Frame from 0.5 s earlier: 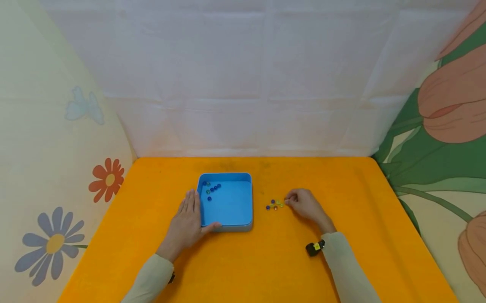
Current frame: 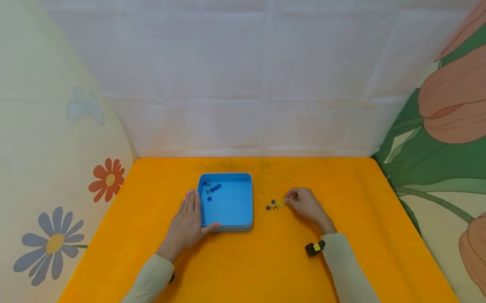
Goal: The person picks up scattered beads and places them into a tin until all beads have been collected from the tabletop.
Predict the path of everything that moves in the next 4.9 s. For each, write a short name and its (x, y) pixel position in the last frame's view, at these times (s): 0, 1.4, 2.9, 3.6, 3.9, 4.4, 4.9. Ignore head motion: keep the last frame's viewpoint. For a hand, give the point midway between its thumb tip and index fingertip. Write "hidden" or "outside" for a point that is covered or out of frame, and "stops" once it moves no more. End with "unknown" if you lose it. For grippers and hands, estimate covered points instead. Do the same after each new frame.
clear glass bead: (286, 199) (266, 190) (243, 185) (234, 183) (231, 180) (225, 180) (220, 179)
right hand: (276, 200) (256, 190) (233, 184) (225, 182) (223, 180) (217, 179) (212, 179)

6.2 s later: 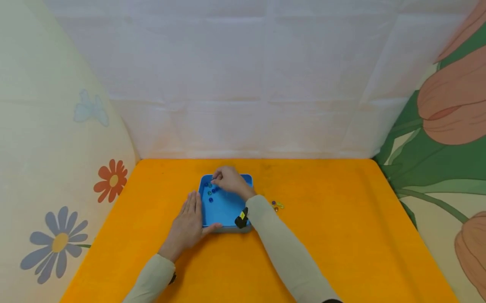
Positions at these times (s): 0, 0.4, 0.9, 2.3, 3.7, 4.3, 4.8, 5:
right hand: (204, 181) (204, 180) (205, 179) (230, 183) (270, 208) (274, 209) stops

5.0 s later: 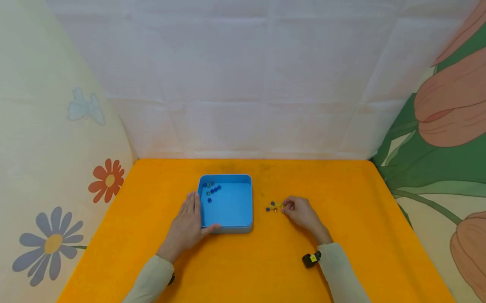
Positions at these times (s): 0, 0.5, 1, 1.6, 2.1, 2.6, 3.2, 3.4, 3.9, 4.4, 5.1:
clear green-swirl glass bead: (283, 207) (282, 207) (283, 207) (281, 204) (278, 201) (274, 199) (265, 194) (263, 193) (255, 189) (249, 187) (242, 182)
right hand: (273, 209) (273, 209) (273, 209) (271, 205) (269, 201) (264, 197) (256, 194) (253, 193) (245, 190) (240, 186) (233, 182)

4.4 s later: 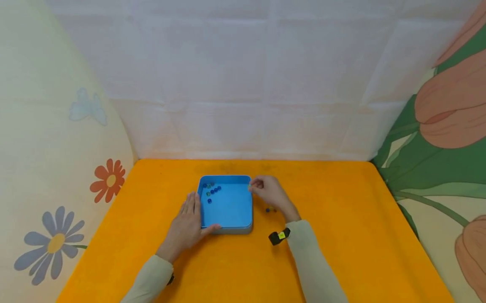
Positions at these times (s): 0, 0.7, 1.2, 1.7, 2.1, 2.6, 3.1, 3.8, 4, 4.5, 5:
clear green-swirl glass bead: (249, 188) (244, 182) (235, 181) (232, 180) (228, 180) (225, 178) (222, 177) (224, 181) (223, 182) (219, 196) (214, 210)
right hand: (240, 187) (232, 183) (225, 179) (220, 179) (216, 179) (214, 180) (211, 180) (211, 184) (211, 183) (212, 182) (214, 181)

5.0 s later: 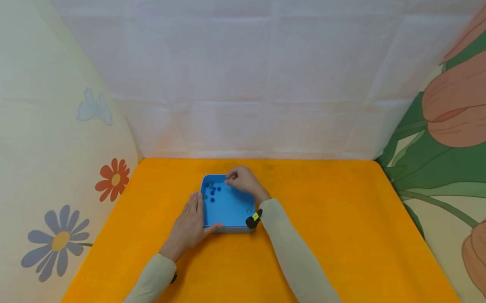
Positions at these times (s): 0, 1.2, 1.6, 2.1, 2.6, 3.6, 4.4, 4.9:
right hand: (217, 181) (243, 182) (256, 187) (265, 197) (270, 203) (272, 206) stops

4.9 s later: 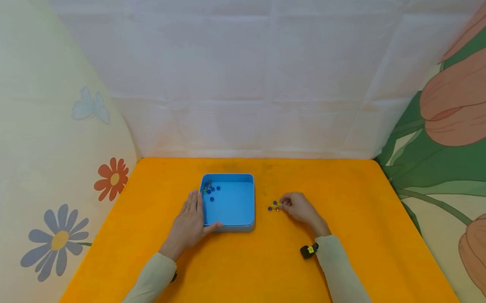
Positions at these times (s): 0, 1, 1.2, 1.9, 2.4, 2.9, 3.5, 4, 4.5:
yellowish glass bead: (280, 205) (281, 202) (280, 200) (269, 194) (261, 191) (255, 187) (247, 183) (241, 181) (237, 179)
right hand: (271, 206) (271, 203) (270, 201) (259, 195) (251, 191) (245, 187) (238, 184) (232, 182) (228, 180)

